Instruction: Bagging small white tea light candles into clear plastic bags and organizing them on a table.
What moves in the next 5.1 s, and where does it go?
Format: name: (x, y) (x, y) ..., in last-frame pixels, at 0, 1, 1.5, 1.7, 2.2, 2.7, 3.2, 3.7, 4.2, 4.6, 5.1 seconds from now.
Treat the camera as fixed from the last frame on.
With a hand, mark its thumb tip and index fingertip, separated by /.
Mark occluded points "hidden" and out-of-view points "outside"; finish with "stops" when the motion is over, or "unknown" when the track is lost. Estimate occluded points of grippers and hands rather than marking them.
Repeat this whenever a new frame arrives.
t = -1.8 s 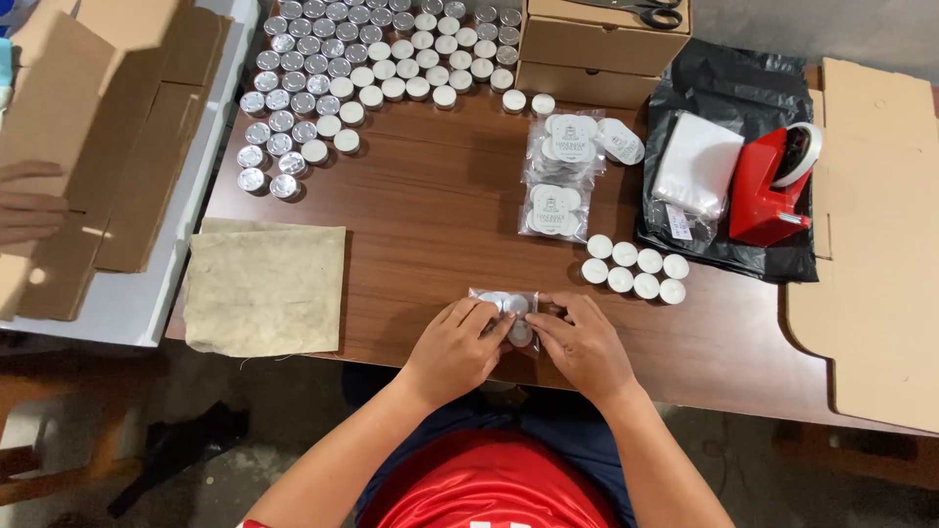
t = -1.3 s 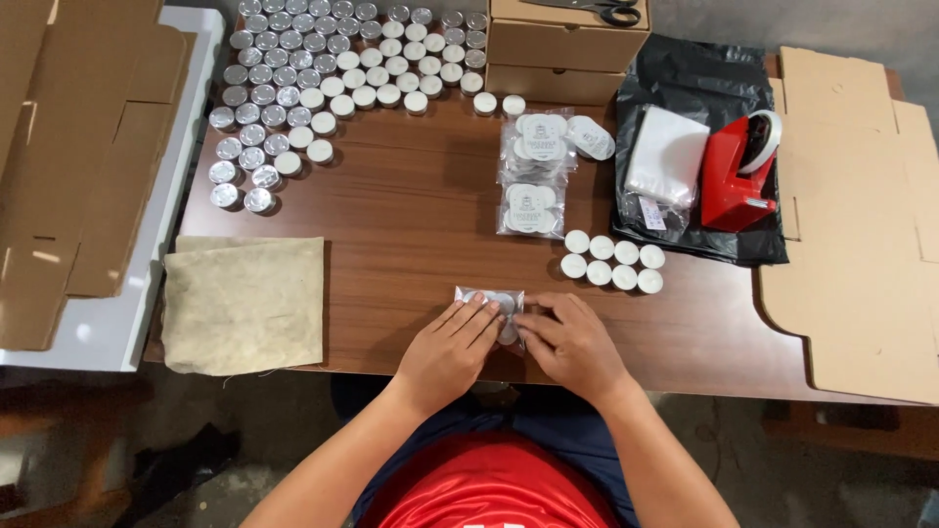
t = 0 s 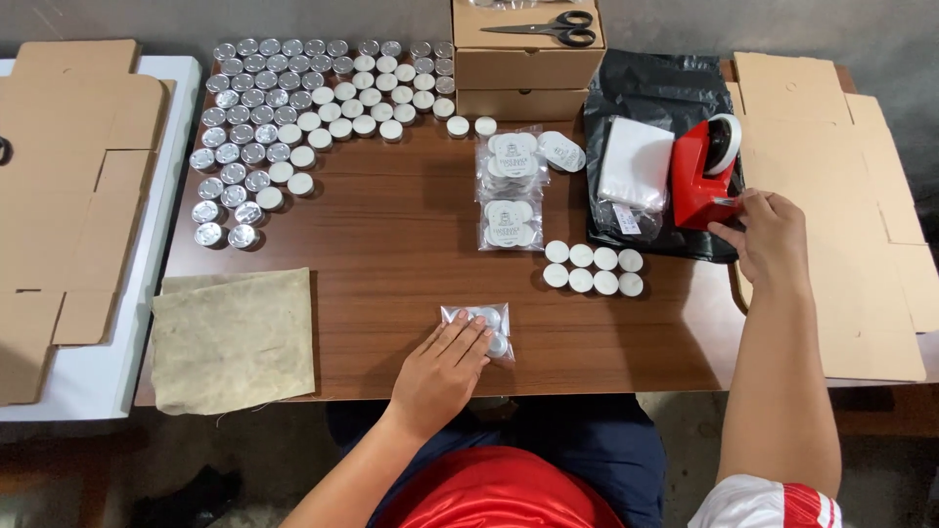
clear bag packed with tea lights: (480, 330) (478, 331) (473, 331) (471, 330) (468, 326) (464, 327) (468, 328) (471, 335) (470, 349) (505, 259) (503, 223)
left hand: (483, 359)/(490, 333) (482, 356)/(489, 332) (486, 355)/(483, 331) (483, 355)/(480, 335) (466, 356)/(469, 343) (470, 354)/(473, 340) (467, 352)/(471, 339) (465, 362)/(456, 313) (455, 376)/(461, 297) (457, 326)/(442, 277) (467, 339)/(457, 307)
right hand: (750, 194)/(738, 204) (730, 213)/(718, 230) (717, 225)/(715, 236) (592, 286)/(588, 295) (484, 337)/(477, 325) (483, 328)/(493, 318) (495, 347)/(509, 333) (490, 347)/(484, 298) (484, 363)/(480, 325) (529, 266)/(510, 251) (511, 252)/(511, 218)

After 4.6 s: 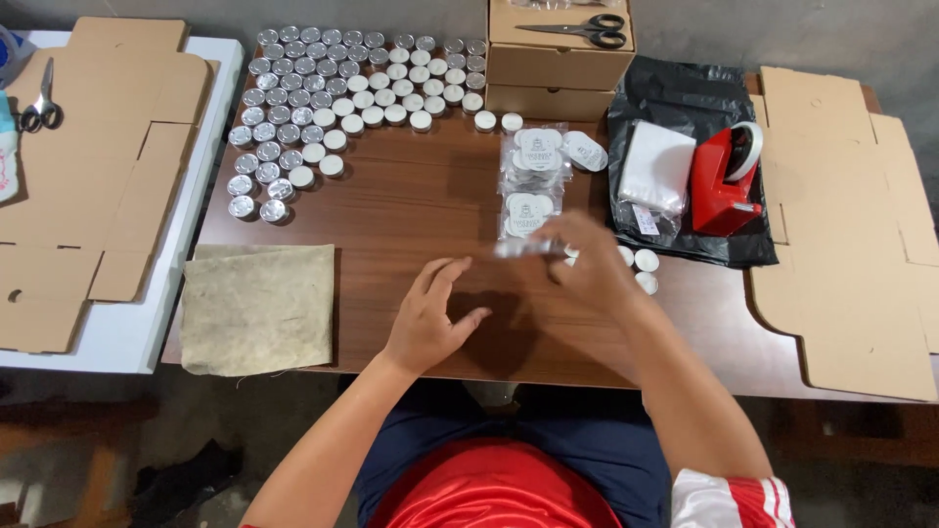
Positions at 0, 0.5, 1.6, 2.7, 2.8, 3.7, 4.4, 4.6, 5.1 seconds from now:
clear bag packed with tea lights: (528, 249) (528, 216) (534, 210) stops
clear plastic bag: hidden hidden hidden (657, 179) (659, 178) (492, 316) (482, 321) (473, 304) (449, 274)
left hand: (478, 310)/(468, 260) (486, 325)/(478, 293) (485, 325)/(479, 300) (486, 325)/(480, 303) (486, 325)/(481, 302) (479, 323)/(462, 343) (468, 331)/(445, 357) (485, 335)/(476, 354) (461, 309)/(463, 313)
right hand: (551, 258)/(534, 242) (534, 244)/(536, 210) (655, 227)/(658, 210) (664, 212)/(668, 212) (670, 210)/(676, 212) (535, 293)/(543, 273) (489, 330)/(495, 333) (494, 332)/(501, 330) (634, 291)/(649, 268)

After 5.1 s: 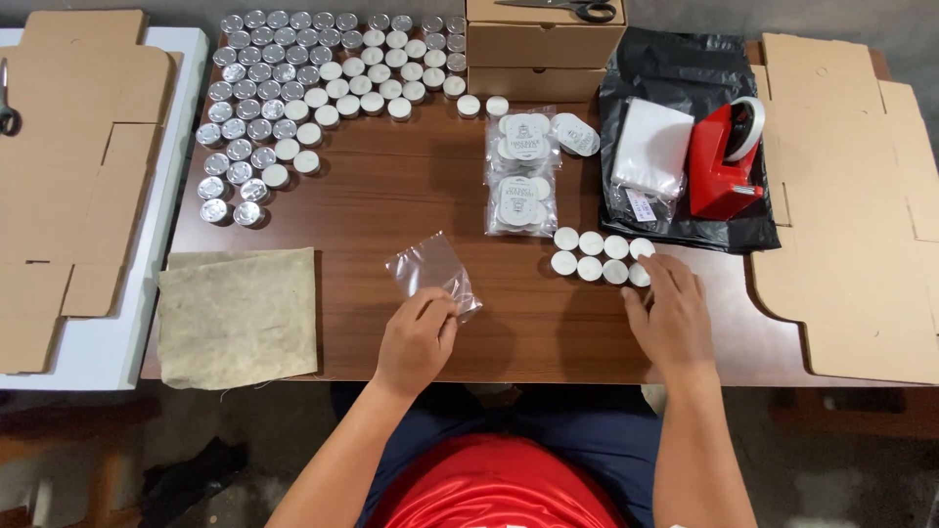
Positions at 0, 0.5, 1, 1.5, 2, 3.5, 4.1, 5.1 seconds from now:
clear plastic bag: (434, 276) (436, 276) (438, 274) (430, 265) (424, 267) (431, 267) (460, 247) (450, 255)
white tea light candle: (641, 274) (598, 296) (532, 296) (468, 297) (460, 293) (457, 300) (464, 273) (456, 275)
left hand: (448, 311)/(450, 316) (463, 312)/(456, 304) (472, 315)/(479, 308) (460, 330)/(463, 310) (446, 320)/(459, 318) (445, 321)/(456, 325) (435, 314)/(444, 297) (444, 304)/(444, 298)
right hand: (629, 286)/(644, 261) (594, 306)/(608, 286) (483, 333)/(487, 318) (479, 307)/(479, 287) (467, 305)/(466, 281) (459, 311)/(466, 290) (467, 295)/(480, 295) (466, 329)/(466, 294)

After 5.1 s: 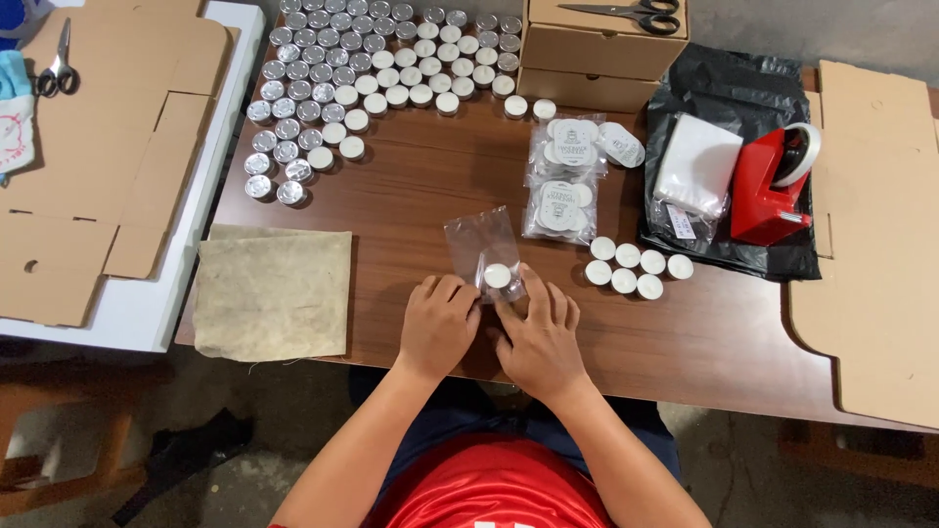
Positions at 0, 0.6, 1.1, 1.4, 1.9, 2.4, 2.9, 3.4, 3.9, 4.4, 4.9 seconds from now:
clear plastic bag: (484, 254) (490, 264) (489, 267) (493, 266) (491, 260) (476, 261) (493, 277) (499, 284) (490, 277) stops
white tea light candle: (497, 276) (506, 261) (506, 261) (506, 261) (506, 261) (506, 261) (506, 273) (516, 286) (500, 267) stops
white tea light candle: (679, 265) (679, 265) (593, 305) (536, 331) (513, 310) (493, 302) (496, 299) (488, 286) stops
white tea light candle: (650, 286) (650, 286) (650, 286) (650, 286) (650, 286) (650, 286) (650, 286) (650, 286) (650, 286) (662, 310) (508, 330)
left hand: (473, 302)/(474, 296) (481, 307)/(478, 306) (481, 307)/(477, 309) (487, 312)/(485, 313) (490, 308)/(485, 306) (489, 306)/(483, 309) (491, 325)/(491, 330) (467, 309)/(476, 307) (482, 311)/(474, 313) (478, 313)/(475, 318) (487, 311)/(482, 312)
right hand: (494, 330)/(497, 295) (606, 308)/(605, 297) (683, 309)/(689, 294) (515, 346)/(535, 345) (513, 328)/(508, 319) (514, 326)/(507, 317) (512, 312)/(519, 300) (504, 324)/(506, 325) (607, 294)/(610, 283) (647, 306)/(656, 299) (496, 345)/(505, 341)

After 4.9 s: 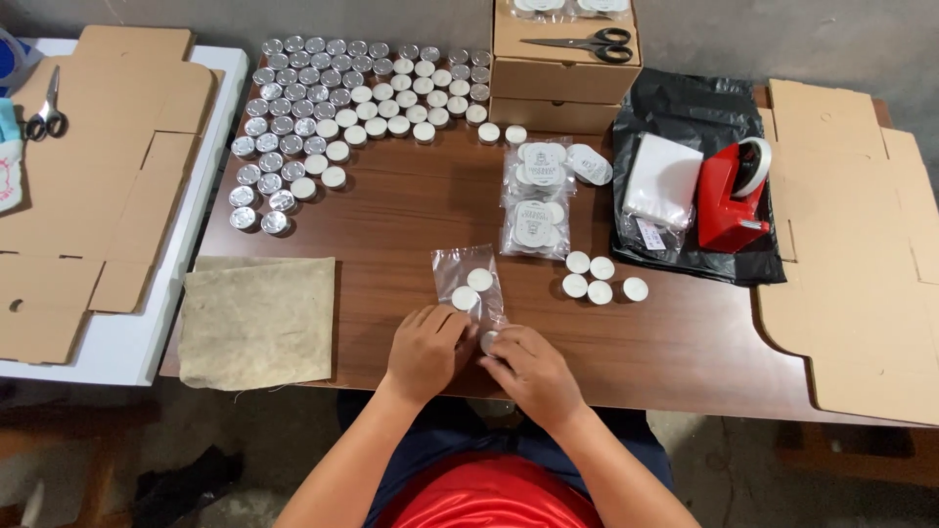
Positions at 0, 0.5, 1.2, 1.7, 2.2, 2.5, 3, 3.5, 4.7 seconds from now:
white tea light candle: (480, 279) (480, 279) (461, 288) (467, 274) (467, 274) (467, 274) (467, 274) (473, 273) (481, 273)
white tea light candle: (465, 298) (465, 298) (464, 311) (459, 297) (459, 297) (459, 297) (459, 297) (460, 295) (457, 272)
white tea light candle: (490, 342) (495, 333) (490, 317) (480, 310) (480, 310) (480, 310) (480, 310) (488, 303) (480, 298)
white tea light candle: (635, 289) (635, 289) (635, 289) (635, 289) (581, 302) (509, 330) (484, 320) (467, 313) (453, 293)
white tea light candle: (574, 286) (574, 286) (574, 286) (574, 286) (551, 280) (517, 271) stops
white tea light candle: (599, 292) (599, 292) (599, 292) (599, 292) (577, 287) (553, 282) stops
left hand: (470, 326)/(466, 327) (475, 329)/(465, 331) (483, 349)/(470, 356) (473, 337)/(472, 334) (468, 329)/(464, 330) (471, 328)/(471, 329) (476, 330)/(478, 328) (465, 332)/(476, 336) (447, 313)/(455, 316)
right hand: (480, 357)/(488, 354) (497, 349)/(492, 342) (497, 326)/(520, 326) (566, 311)/(572, 302) (580, 328)/(596, 313) (502, 353)/(509, 338) (490, 346)/(492, 336) (497, 328)/(498, 336) (494, 335)/(493, 331)

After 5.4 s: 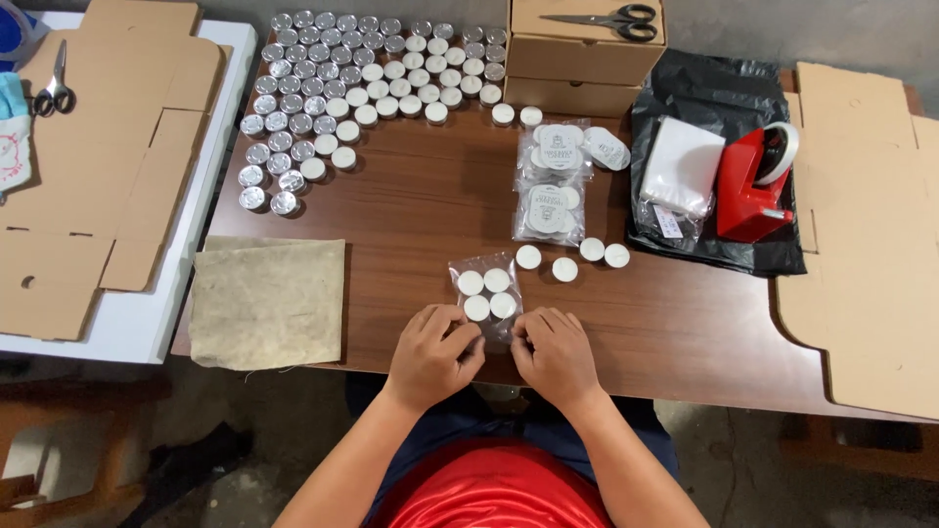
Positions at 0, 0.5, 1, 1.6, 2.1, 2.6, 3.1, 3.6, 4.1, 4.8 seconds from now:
white printed label card: (606, 148) (609, 151) (604, 148) (632, 225) (517, 346) (501, 333) (496, 317) (489, 296) (488, 299) (476, 297)
right hand: (520, 332)/(520, 339) (625, 171)/(626, 149) (612, 166)/(609, 171) (646, 224)/(653, 217) (519, 355)/(510, 365) (510, 352)/(501, 361) (510, 348)/(497, 349) (503, 313)/(505, 325) (503, 323)/(513, 331) (506, 357)/(510, 328)

